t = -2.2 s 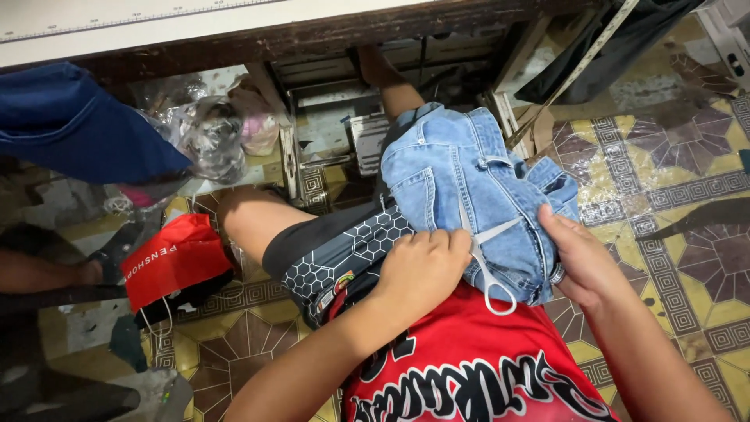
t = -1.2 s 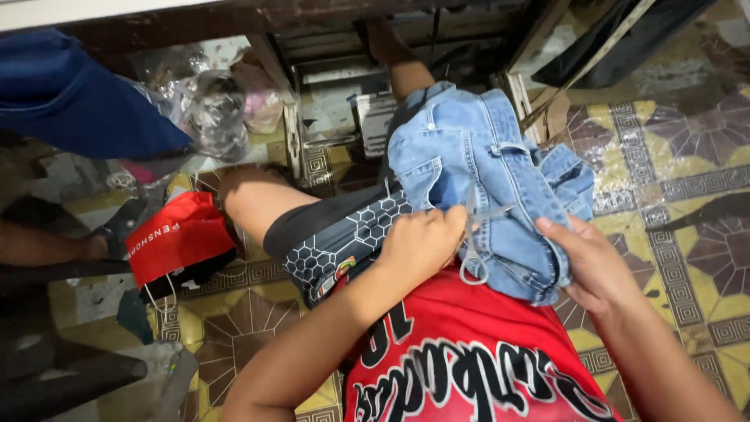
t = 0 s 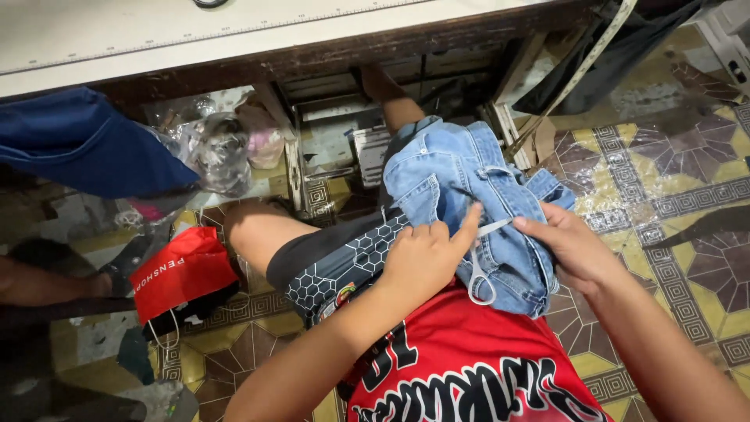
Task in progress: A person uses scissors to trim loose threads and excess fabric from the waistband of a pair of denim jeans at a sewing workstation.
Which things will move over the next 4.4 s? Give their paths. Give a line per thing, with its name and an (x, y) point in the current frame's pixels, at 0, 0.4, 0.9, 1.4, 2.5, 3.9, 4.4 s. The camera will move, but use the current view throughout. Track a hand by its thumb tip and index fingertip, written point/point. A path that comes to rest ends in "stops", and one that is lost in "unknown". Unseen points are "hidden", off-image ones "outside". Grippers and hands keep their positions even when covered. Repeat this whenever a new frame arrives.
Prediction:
small silver scissors: (476, 244) (480, 253) (505, 262) (480, 236) (434, 196) (459, 234) (440, 221)
left hand: (455, 236)/(477, 208) (443, 246)/(472, 218) (481, 246)/(477, 240) (465, 245)/(442, 233) (420, 222)/(422, 190) (425, 245)/(430, 229) (409, 235)/(425, 210)
right hand: (512, 225)/(506, 218) (517, 231)/(513, 221) (529, 220)/(516, 214) (529, 217)/(512, 216) (530, 219)/(514, 212) (531, 222)/(514, 217) (526, 225)/(511, 224)

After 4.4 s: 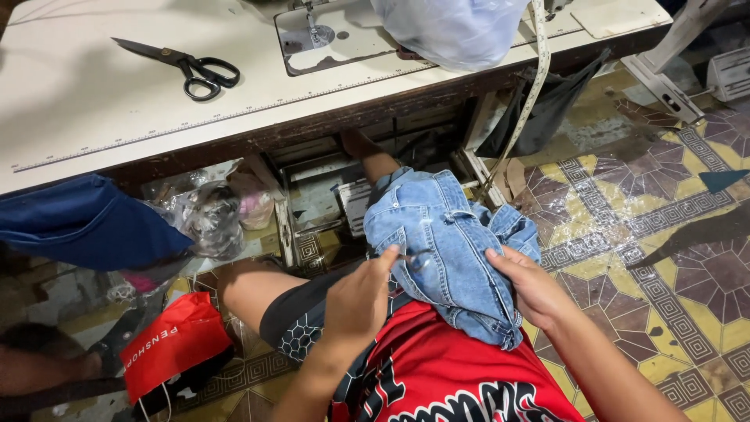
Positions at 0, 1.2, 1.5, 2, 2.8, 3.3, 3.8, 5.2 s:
small silver scissors: (408, 258) (361, 280) (386, 292) (406, 310) (421, 293) (438, 300) (440, 291) (448, 294)
left hand: (383, 274)/(392, 250) (364, 286)/(369, 292) (390, 328)/(381, 273) (401, 319)/(408, 323) (409, 303)/(412, 295) (422, 299)/(420, 295) (425, 293)/(424, 287) (446, 282)/(429, 291)
right hand: (485, 254)/(474, 255) (461, 268)/(469, 285) (469, 265)/(483, 279) (474, 260)/(494, 274) (485, 252)/(512, 265) (502, 236)/(477, 254) (475, 269)/(474, 273) (509, 296)/(493, 292)

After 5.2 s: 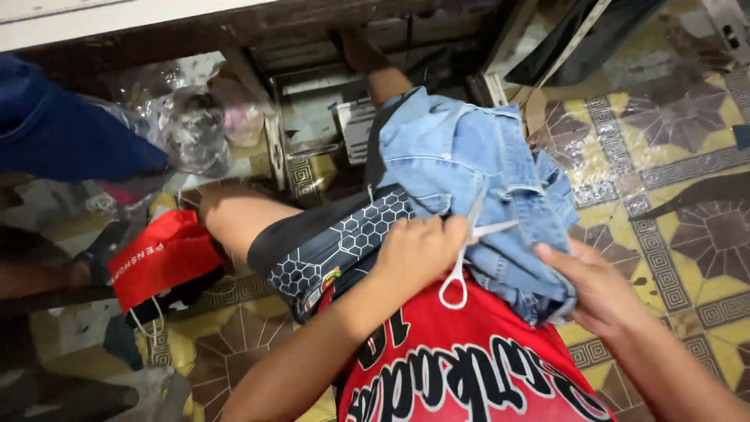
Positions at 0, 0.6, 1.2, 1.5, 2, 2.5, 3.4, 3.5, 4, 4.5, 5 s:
small silver scissors: (466, 244) (472, 239) (470, 244) (469, 249) (464, 237) (456, 229) (472, 225) (477, 231) (468, 229) (467, 217) (461, 238)
left hand: (465, 229)/(444, 238) (484, 237)/(448, 238) (482, 243)/(448, 241) (481, 249)/(446, 248) (469, 247)/(443, 236) (468, 228)/(437, 219) (468, 225)/(452, 226) (466, 223)/(456, 228) (473, 233)/(451, 231) (474, 217)/(448, 214) (460, 232)/(441, 232)
right hand: (537, 252)/(516, 243) (533, 214)/(528, 220) (532, 223)/(521, 228) (531, 219)/(524, 243) (522, 243)/(516, 240) (519, 251)/(512, 249) (511, 223)/(508, 221) (502, 231)/(501, 230) (518, 227)/(512, 226) (541, 217)/(531, 241) (522, 217)/(531, 234)

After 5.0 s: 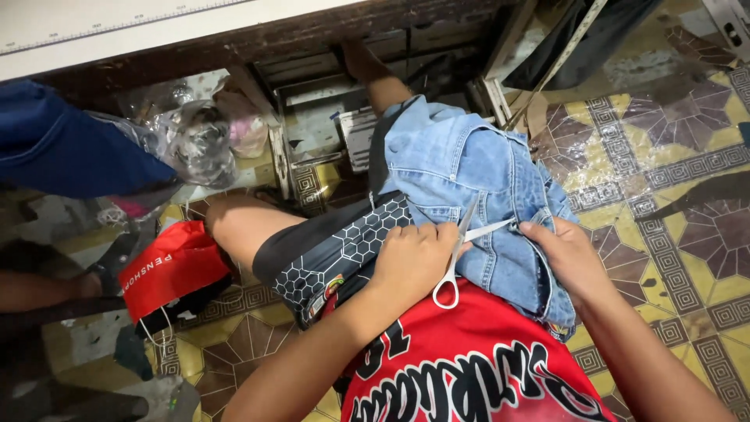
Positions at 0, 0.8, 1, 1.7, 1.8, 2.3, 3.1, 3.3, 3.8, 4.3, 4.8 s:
small silver scissors: (458, 245) (468, 239) (470, 238) (457, 225) (458, 226) (469, 230) (470, 231) (475, 234) (475, 233) (467, 228) (472, 234)
left hand: (456, 239)/(438, 239) (475, 239)/(450, 238) (477, 238)/(452, 238) (464, 231)/(440, 228) (470, 231)/(443, 228) (479, 230)/(451, 231) (482, 229)/(449, 230) (486, 232)/(453, 230) (489, 229)/(455, 227) (477, 231)/(449, 226) (480, 239)/(452, 235)
right hand: (517, 223)/(526, 239) (513, 230)/(522, 243) (513, 229)/(518, 236) (516, 225)/(511, 225) (516, 225)/(508, 222) (513, 220)/(513, 222) (522, 241)/(519, 238) (534, 213)/(511, 242) (517, 223)/(511, 225) (515, 236)/(513, 239) (512, 222)/(508, 225)

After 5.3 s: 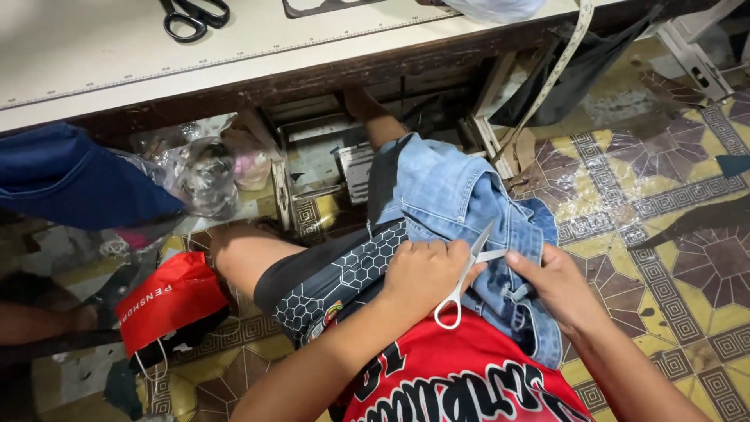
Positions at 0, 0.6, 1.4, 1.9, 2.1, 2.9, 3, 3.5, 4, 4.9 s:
small silver scissors: (469, 265) (460, 271) (458, 272) (439, 256) (452, 270) (466, 277) (472, 276) (468, 274) (444, 263) (431, 268)
left hand: (470, 264)/(450, 257) (462, 271)/(441, 266) (464, 273)/(434, 265) (441, 252)/(416, 255) (461, 267)/(430, 270) (469, 273)/(443, 267) (461, 263)/(451, 264) (456, 259)/(449, 261) (446, 262)/(424, 262) (442, 274)/(417, 271)
right hand: (500, 256)/(501, 262) (519, 246)/(517, 254) (534, 250)/(510, 277) (498, 268)/(506, 289) (495, 265)/(502, 279) (518, 258)/(502, 273) (520, 251)/(501, 266) (502, 271)/(507, 273) (492, 268)/(494, 276) (517, 263)/(510, 271)

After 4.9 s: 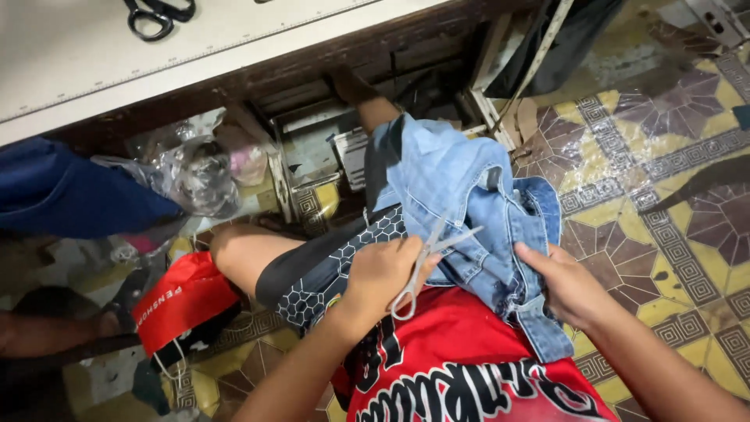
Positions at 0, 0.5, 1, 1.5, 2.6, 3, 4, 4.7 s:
small silver scissors: (427, 256) (462, 249) (426, 246) (412, 239) (410, 236) (394, 255) (433, 276) (432, 282)
left hand: (438, 261)/(412, 259) (492, 260)/(483, 248) (456, 249)/(452, 234) (450, 236)/(448, 233) (445, 232)/(434, 235) (402, 256)/(413, 218) (420, 298)/(419, 300) (418, 307)/(411, 293)
right hand: (517, 243)/(511, 251) (535, 242)/(534, 252) (509, 255)/(501, 219) (516, 283)/(520, 243) (508, 259)/(506, 267) (507, 268)/(505, 263) (495, 265)/(500, 257) (490, 270)/(492, 264)

